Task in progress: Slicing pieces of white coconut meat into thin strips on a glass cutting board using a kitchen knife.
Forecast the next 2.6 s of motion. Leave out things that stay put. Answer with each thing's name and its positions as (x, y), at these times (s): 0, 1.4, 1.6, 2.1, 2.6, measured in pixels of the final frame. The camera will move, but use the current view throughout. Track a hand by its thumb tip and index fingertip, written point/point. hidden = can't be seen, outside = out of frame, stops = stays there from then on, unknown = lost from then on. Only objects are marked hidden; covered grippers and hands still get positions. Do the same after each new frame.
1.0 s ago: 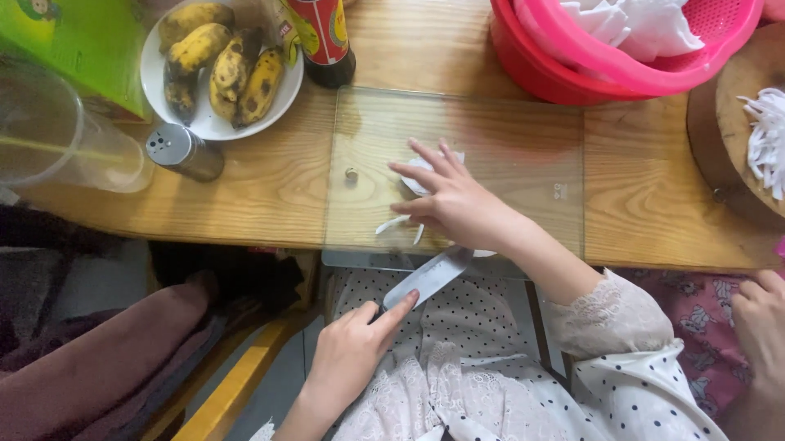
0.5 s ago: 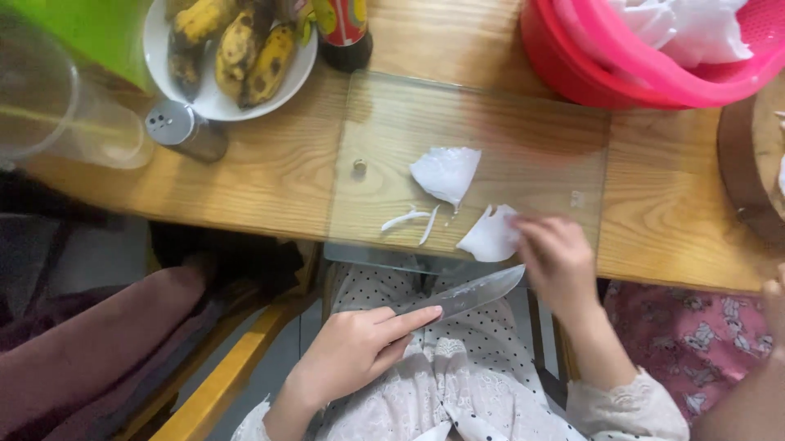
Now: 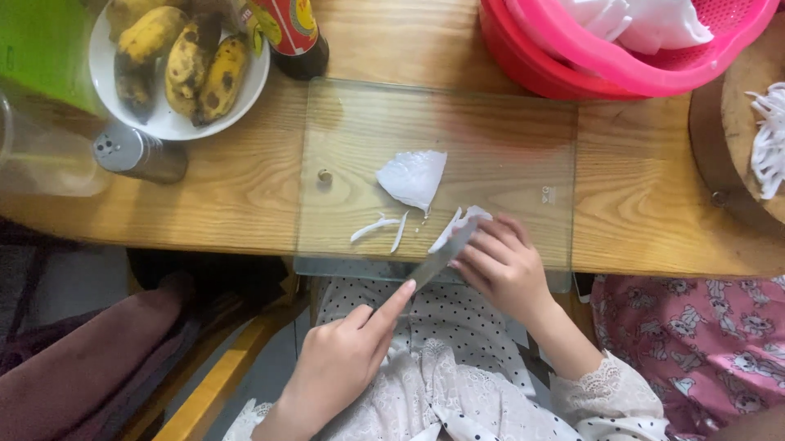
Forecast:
kitchen knife: (435, 262) (440, 243) (443, 228) (427, 238) (436, 251)
smaller white coconut piece: (461, 229) (476, 219) (477, 219) (479, 244) (475, 236)
left hand: (392, 326)/(408, 286) (406, 315)/(434, 271) (416, 296)/(439, 254) (401, 302)/(412, 252) (401, 323)/(418, 277)
right hand: (452, 260)/(459, 248) (455, 247)/(456, 244) (455, 249)/(458, 241) (500, 250)/(494, 238) (455, 267)/(458, 252)

